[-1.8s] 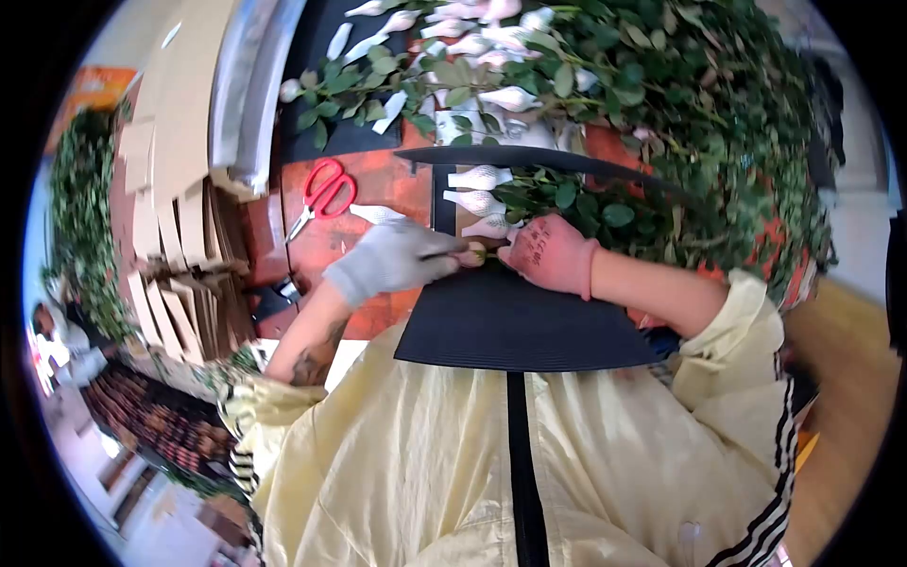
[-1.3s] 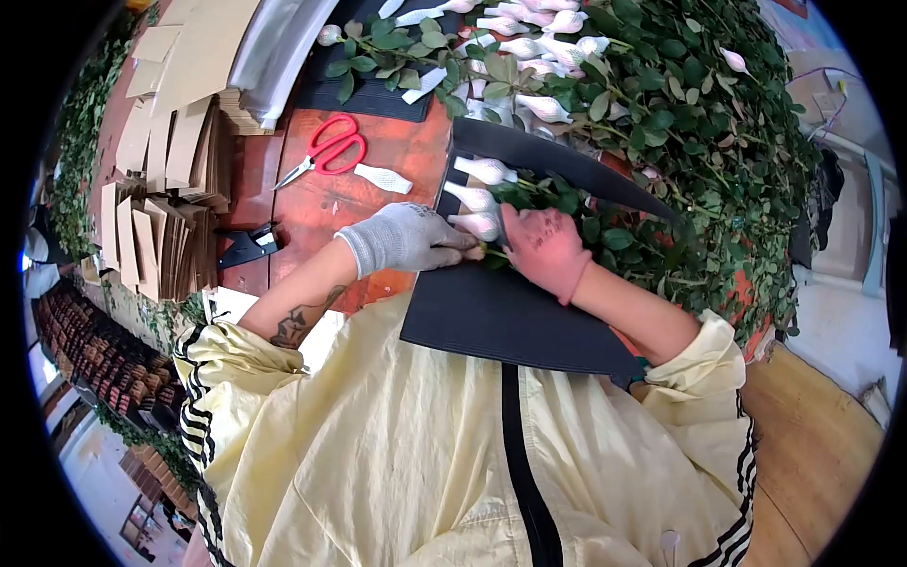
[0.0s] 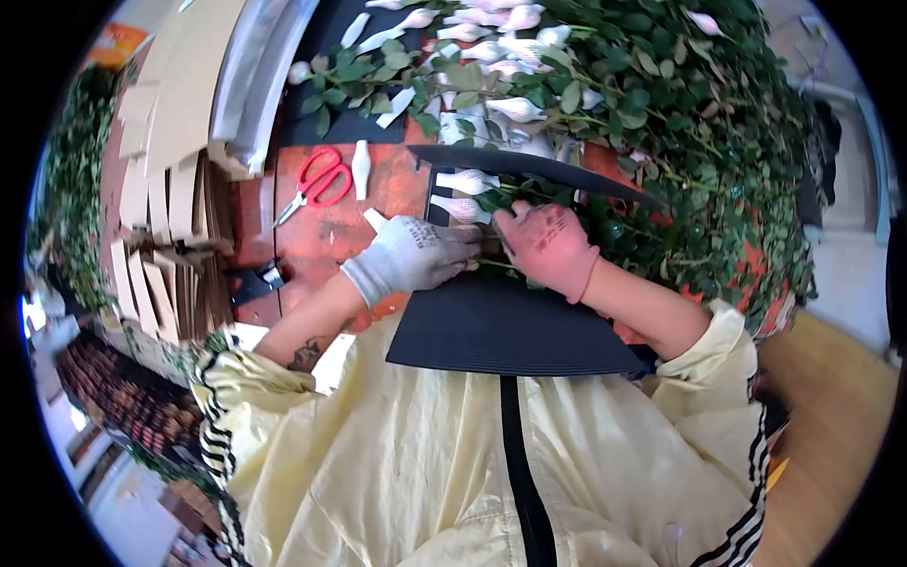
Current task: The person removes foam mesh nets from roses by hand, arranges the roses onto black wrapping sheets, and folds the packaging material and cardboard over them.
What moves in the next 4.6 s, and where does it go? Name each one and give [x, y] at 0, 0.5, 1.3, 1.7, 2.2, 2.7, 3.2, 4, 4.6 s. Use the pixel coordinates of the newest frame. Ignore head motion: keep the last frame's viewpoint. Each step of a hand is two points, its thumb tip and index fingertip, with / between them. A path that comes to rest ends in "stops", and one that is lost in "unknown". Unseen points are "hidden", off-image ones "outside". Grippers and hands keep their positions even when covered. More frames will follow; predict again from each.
white foam mesh net: [459, 208] [459, 208] [390, 168] [391, 151] stops
white foam mesh net: [468, 181] [468, 181] [468, 181] [468, 181] [473, 190] [463, 190] [428, 171] [365, 142] [365, 142]
left hand: [464, 261]/[478, 239] [462, 268]/[472, 253] [389, 210]/[413, 185] [451, 254]/[473, 219] [456, 223]/[463, 194] [426, 198]/[434, 185] [459, 260]/[485, 241] [459, 250]/[477, 223] [465, 229]/[476, 193]
right hand: [513, 245]/[508, 224] [513, 222]/[498, 202] [508, 223]/[500, 211] [510, 208]/[502, 191] [510, 209]/[497, 187] [512, 206]/[498, 188] [506, 209]/[489, 187] [511, 211]/[500, 190] [592, 76]/[593, 64]

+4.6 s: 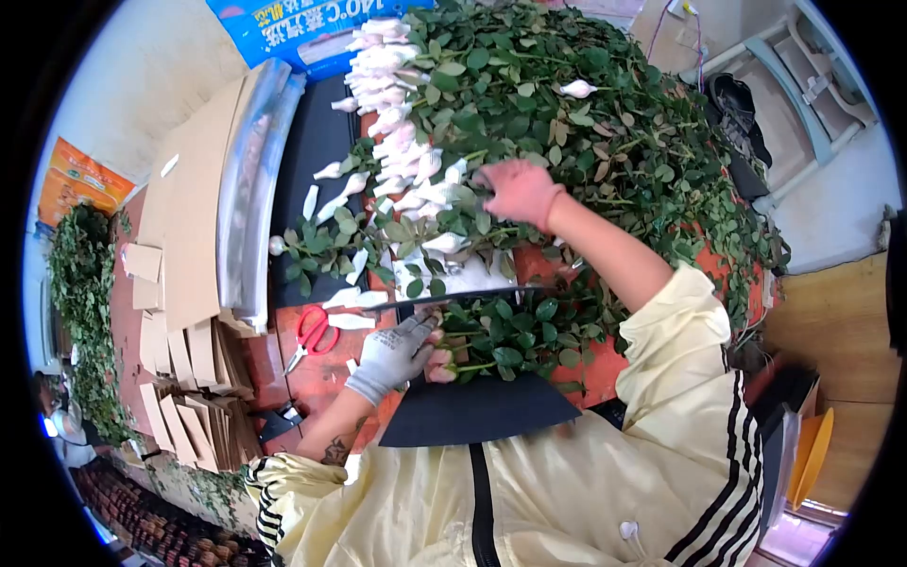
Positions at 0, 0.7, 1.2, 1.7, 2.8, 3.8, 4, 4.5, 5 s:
white foam mesh net: hidden [507, 214] [282, 247] [269, 357] stops
pink rose with leafy stem: hidden [541, 219] [566, 226] [878, 263] [426, 315] stops
left hand: [429, 350]/[431, 321] [549, 243]/[537, 196] [224, 276]/[238, 252] [335, 376]/[334, 354] [453, 390]/[447, 351] [427, 352]/[428, 342] [433, 349]/[432, 340] [437, 365]/[431, 347] [435, 365]/[432, 346]
right hand: [488, 199]/[487, 186] [609, 250]/[603, 214] [605, 261]/[612, 218] unknown

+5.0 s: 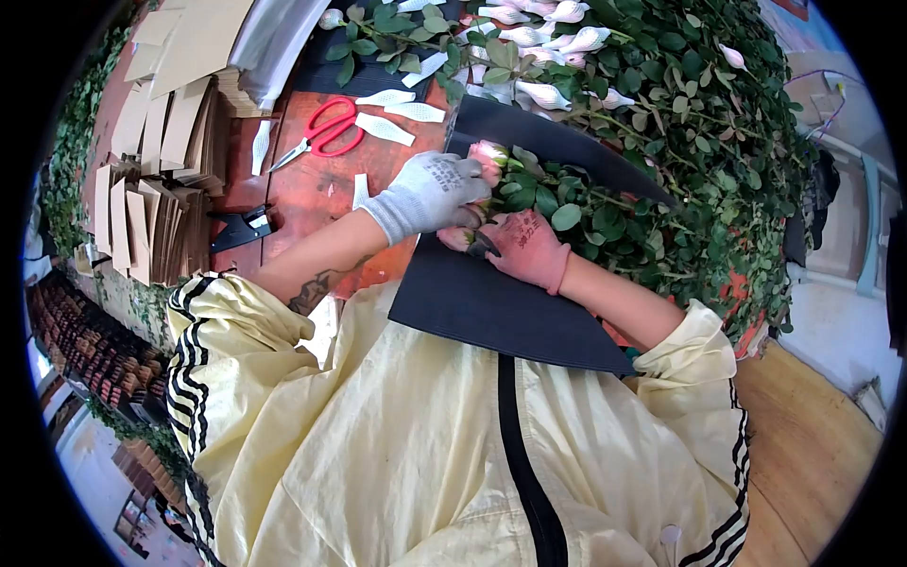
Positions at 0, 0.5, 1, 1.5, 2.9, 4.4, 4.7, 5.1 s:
large cardboard sheet: [206, 35] [206, 35] outside hidden hidden hidden hidden hidden
leafy rose in white net: [330, 20] [330, 20] [330, 20] [330, 20] [359, 107] hidden hidden hidden
left hand: [471, 220]/[477, 196] [468, 238]/[475, 228] [196, 75]/[211, 46] [159, 47]/[164, 29] [367, 113]/[361, 95] [674, 123]/[689, 109] [745, 120]/[733, 114] [689, 121]/[678, 107]
right hand: [488, 258]/[493, 238] [499, 273]/[495, 241] [526, 254]/[508, 236] [571, 257]/[551, 200] [586, 177]/[547, 102] unknown

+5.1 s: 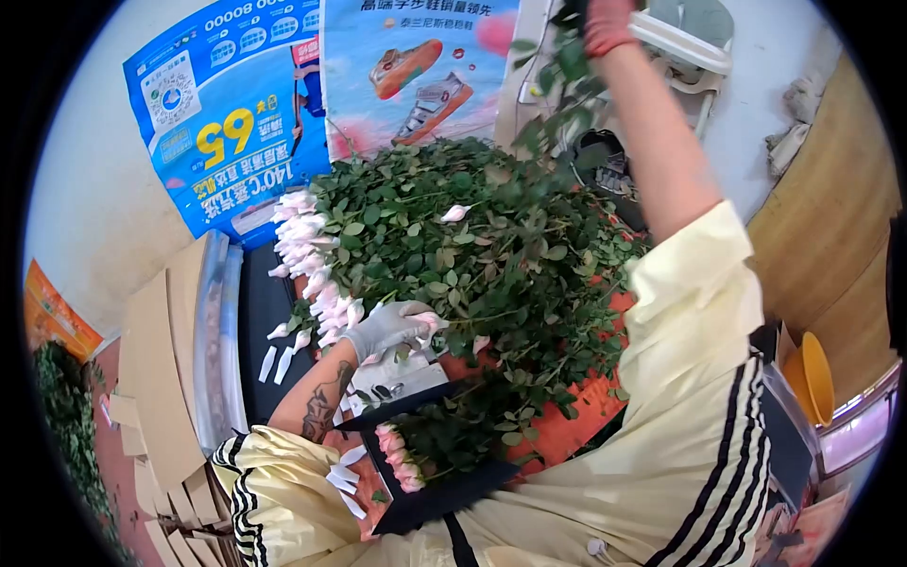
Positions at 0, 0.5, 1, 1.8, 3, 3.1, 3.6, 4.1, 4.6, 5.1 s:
leafy rose in white net: [570, 35] [638, 3] [344, 244] [344, 244] [344, 244] [344, 244] [344, 244] hidden hidden hidden
black corrugated wrapping sheet: [266, 319] [266, 319] [266, 319] [274, 376] [263, 374] [256, 371] [292, 426] [278, 363] [390, 383] [403, 395]
left hand: [433, 327]/[433, 315] [397, 354]/[399, 346] [284, 362]/[268, 354] [317, 471]/[315, 452] [364, 478]/[329, 463] [361, 474]/[326, 460] [252, 470]/[274, 442] [204, 418]/[122, 349] [364, 456]/[375, 462] [395, 469]/[379, 484]
right hand: outside outside [363, 286]/[340, 264] [305, 397]/[282, 387] [287, 383]/[284, 381] [284, 369]/[279, 366] [379, 443]/[351, 447] [367, 302]/[331, 297] [486, 375]/[496, 321] [436, 467]/[415, 455]

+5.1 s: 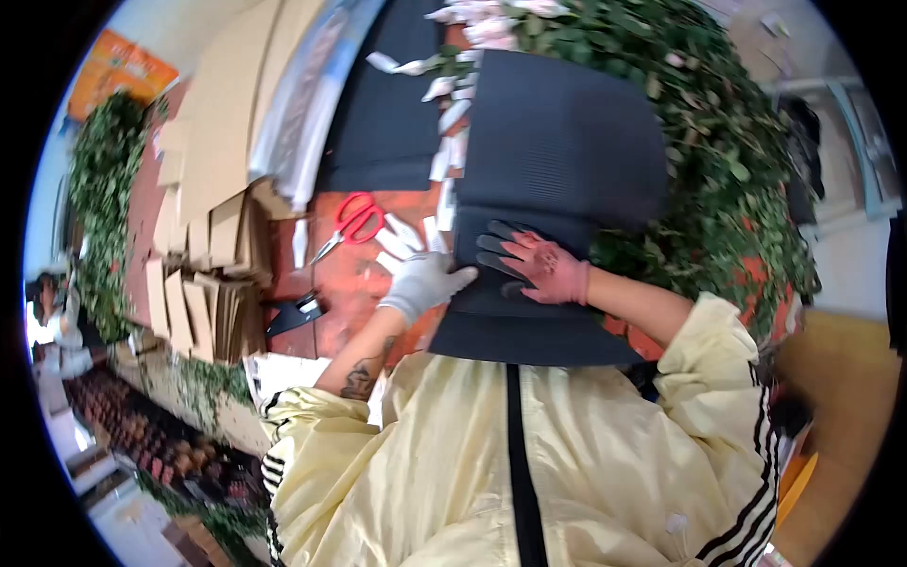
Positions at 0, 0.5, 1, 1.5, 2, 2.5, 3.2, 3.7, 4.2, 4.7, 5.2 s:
black corrugated wrapping sheet: [524, 343] [524, 343] [524, 343] [524, 343] [524, 343] [524, 343] [524, 343] [524, 343] [495, 324] [516, 328] [516, 328]
black corrugated wrapping sheet: [546, 191] [536, 190] [535, 185] [555, 178] [555, 178] [539, 185] [536, 186] [534, 186] [533, 185] [545, 154] [523, 221]
small cardboard piece: hidden [162, 312] [164, 306] [514, 238] [515, 253] [523, 265] [503, 259] [510, 261] [512, 264] [516, 283] [517, 253]
left hand: [478, 272]/[445, 280] [217, 252]/[185, 245] [183, 327]/[167, 326] [446, 260]/[453, 280] [457, 266]/[445, 256] [473, 279]/[454, 276] [470, 286]/[454, 270] [487, 299]/[507, 250] [491, 298]/[512, 250] [495, 302]/[518, 250] [499, 288]/[508, 247]
right hand: [520, 293]/[503, 266] [520, 298]/[506, 270] [525, 297]/[510, 267] [512, 304]/[490, 262] [521, 267]/[508, 237] [528, 269]/[512, 253] [522, 253]/[531, 256] [537, 274]/[548, 260] [554, 349]/[543, 324] [490, 235]/[487, 177] [508, 212]/[508, 202]

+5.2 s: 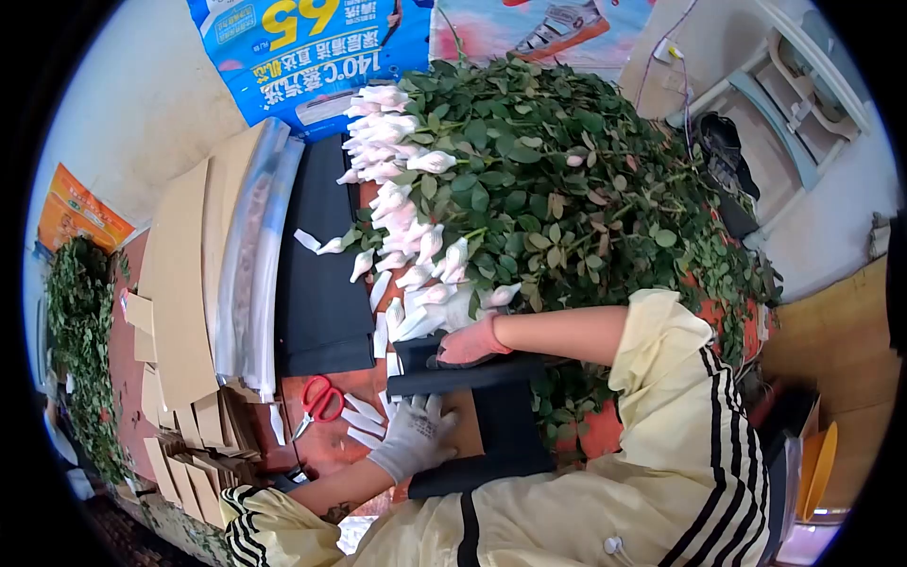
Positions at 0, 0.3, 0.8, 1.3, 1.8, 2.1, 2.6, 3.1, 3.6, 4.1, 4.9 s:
black corrugated wrapping sheet: [465, 374] [449, 338] [463, 332] [472, 352] [470, 352] [473, 338] stops
rose in white net: [434, 163] [431, 162] [483, 13] [469, 46] stops
bunch of netted roses: hidden hidden hidden [511, 291] [512, 228] [491, 207] [535, 210] [551, 233] [492, 269] [811, 83] [582, 113]
rose in white net: hidden hidden hidden hidden hidden hidden hidden hidden hidden [461, 235] [505, 188]
left hand: [454, 447]/[453, 410] [452, 443]/[451, 410] [450, 223]/[441, 179] [501, 350]/[490, 329] [491, 312]/[482, 308] [481, 247]/[480, 259] [449, 245]/[457, 231] [462, 296]/[460, 289] [509, 213]/[511, 242] [467, 242]/[461, 225] [467, 171]/[494, 210]
right hand: [445, 381]/[446, 364] [474, 176]/[468, 150] [508, 90]/[499, 64] [538, 279]/[526, 251] [571, 227]/[560, 204] [553, 209]/[546, 187] [580, 224]/[570, 193] [590, 220]/[594, 215] [540, 270]/[530, 222] [803, 67]/[805, 59] [596, 140]/[586, 123]

